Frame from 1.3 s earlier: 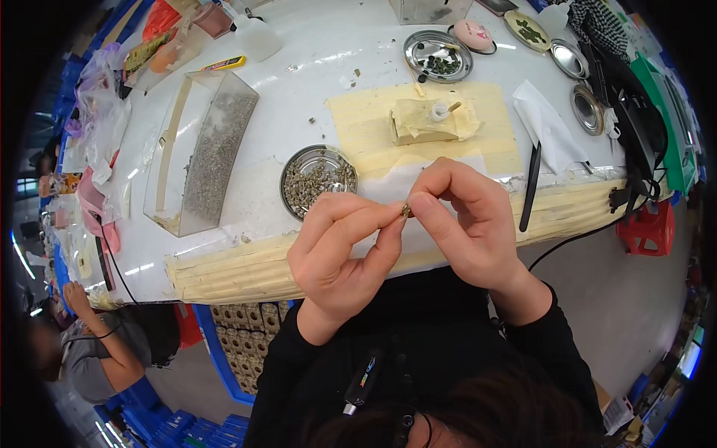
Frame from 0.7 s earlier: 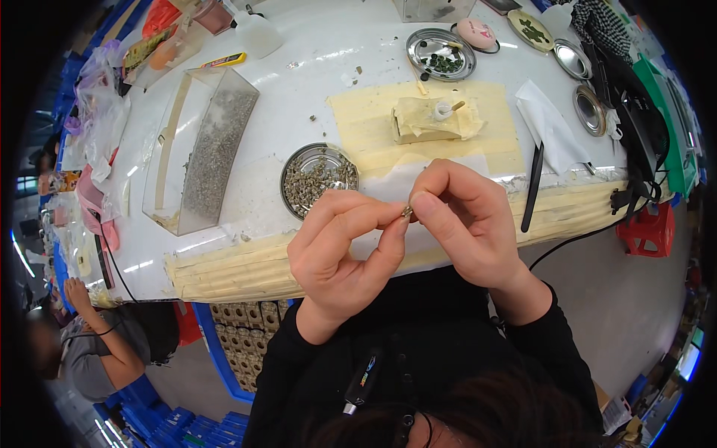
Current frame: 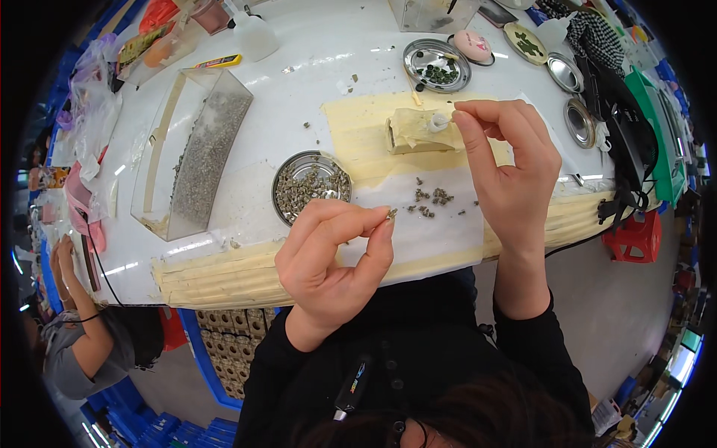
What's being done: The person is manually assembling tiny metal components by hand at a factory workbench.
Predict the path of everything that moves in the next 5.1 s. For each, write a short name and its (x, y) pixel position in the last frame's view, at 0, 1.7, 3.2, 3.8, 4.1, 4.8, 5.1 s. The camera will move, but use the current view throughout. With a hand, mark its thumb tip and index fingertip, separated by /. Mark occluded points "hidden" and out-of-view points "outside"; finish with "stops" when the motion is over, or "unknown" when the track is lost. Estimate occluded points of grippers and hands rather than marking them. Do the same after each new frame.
tiny metal component: (391, 214) hidden (401, 223) stops
wooden-handled applicator pin: (455, 112) (448, 197) (455, 117) stops
right hand: (462, 116)/(468, 112) (460, 195)/(453, 179) (404, 221)/(404, 226) (404, 223)/(412, 223) (406, 225)/(408, 228) (410, 226)/(408, 227) (409, 221)/(406, 223)

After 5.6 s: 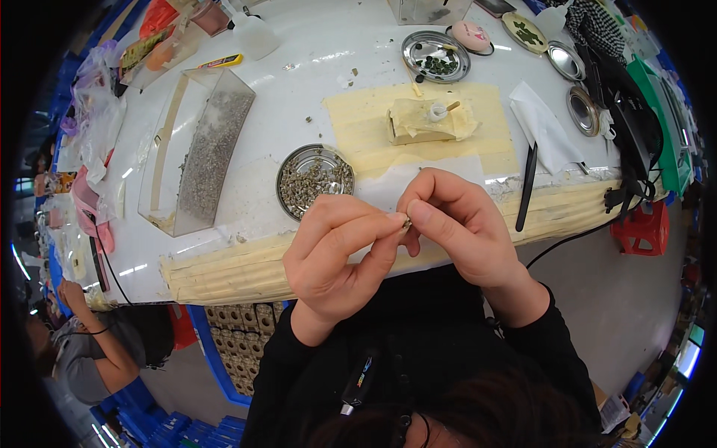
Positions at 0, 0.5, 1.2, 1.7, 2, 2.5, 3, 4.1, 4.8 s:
right hand: (407, 216)/(405, 219) (404, 224)/(409, 221) (410, 213)/(408, 219) (416, 212)/(407, 218) (411, 208)/(419, 207) (423, 212)/(423, 208) (418, 216)/(417, 218) (414, 218)/(407, 219) (417, 213)/(407, 216)

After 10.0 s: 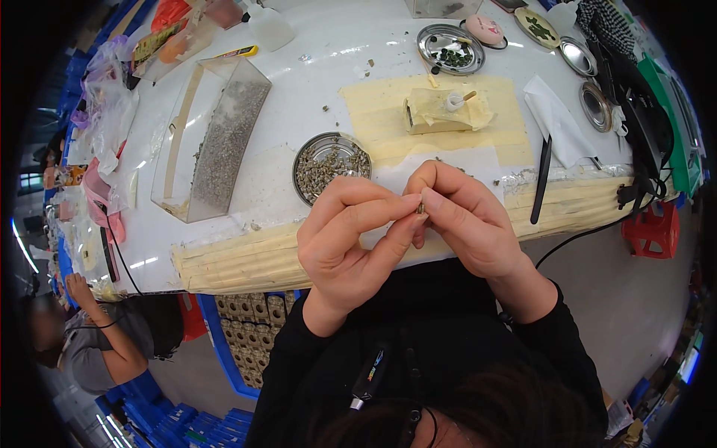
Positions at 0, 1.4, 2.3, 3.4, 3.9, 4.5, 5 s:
tiny metal component: (421, 207) (421, 221) (432, 266) (442, 243) (441, 238) (433, 227) (430, 225)
left hand: (414, 216)/(412, 197) (409, 227)/(410, 211) (419, 269)/(421, 258) (427, 249)/(433, 240) (428, 248)/(428, 241) (420, 237)/(421, 225) (420, 234)/(415, 221)
right hand: (428, 190)/(415, 210) (423, 217)/(428, 209) (441, 269)/(433, 265) (458, 245)/(433, 233) (449, 249)/(436, 229) (445, 236)/(432, 211) (438, 231)/(431, 213)

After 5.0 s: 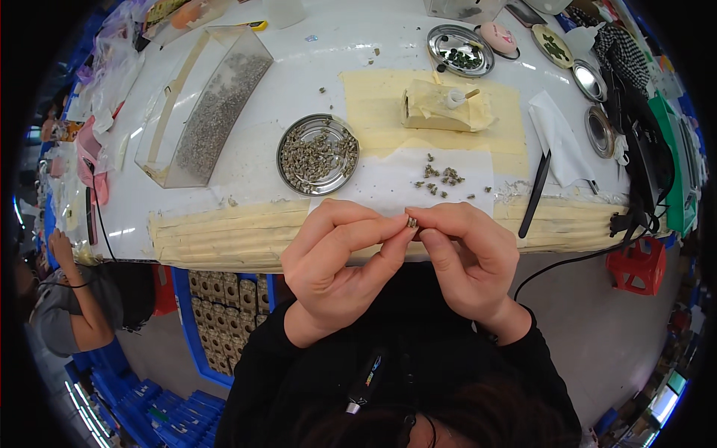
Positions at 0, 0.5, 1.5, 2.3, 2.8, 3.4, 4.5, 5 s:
tiny metal component: (412, 223) (405, 214) (410, 226) (416, 221) (417, 221) (416, 212) (440, 224) (437, 228)
left hand: (401, 231)/(397, 215) (396, 221)/(393, 204) (388, 223)/(402, 231) (405, 236)/(408, 223) (409, 228)/(404, 211) (398, 218)/(405, 205) (422, 237)/(425, 213) (427, 235)/(433, 215)
right hand: (420, 230)/(415, 210) (419, 228)/(418, 200) (416, 226)/(414, 206) (420, 226)/(426, 209) (429, 221)/(430, 201) (466, 203)/(461, 187) (449, 221)/(436, 222) (447, 219)/(429, 229)

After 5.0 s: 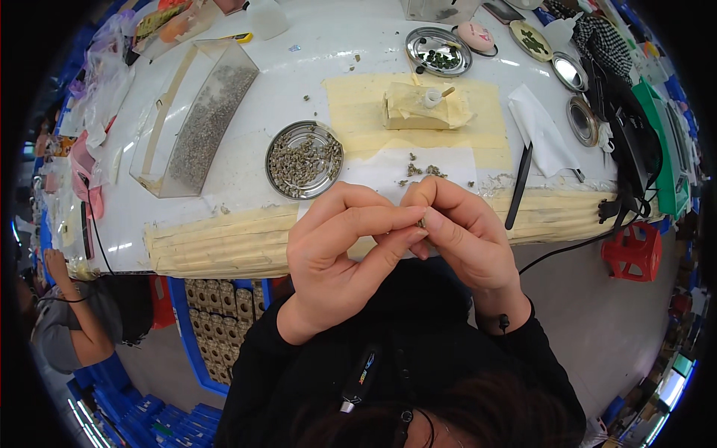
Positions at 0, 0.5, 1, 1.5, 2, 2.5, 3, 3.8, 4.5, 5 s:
tiny metal component: (421, 223) (417, 217) (415, 224) (411, 221) (405, 201) (399, 184) stops
tiny metal component: hidden hidden hidden hidden hidden (334, 211) (347, 213) (381, 227) (388, 228) (387, 234)
left hand: (412, 230)/(416, 210) (408, 227)/(406, 209) (410, 231)/(408, 212) (402, 226)/(400, 211) (396, 204)/(403, 190) (316, 221)/(315, 204) (340, 219)/(338, 203) (373, 232)/(370, 215) (374, 229)/(373, 217) (380, 236)/(378, 221)
right hand: (430, 213)/(414, 225) (422, 214)/(423, 213) (417, 220)/(418, 219) (416, 217)/(420, 213) (470, 184)/(471, 171) (453, 189)/(455, 183) (408, 216)/(406, 206) (391, 226)/(392, 221) (388, 232)/(394, 225) (393, 233)/(389, 231)

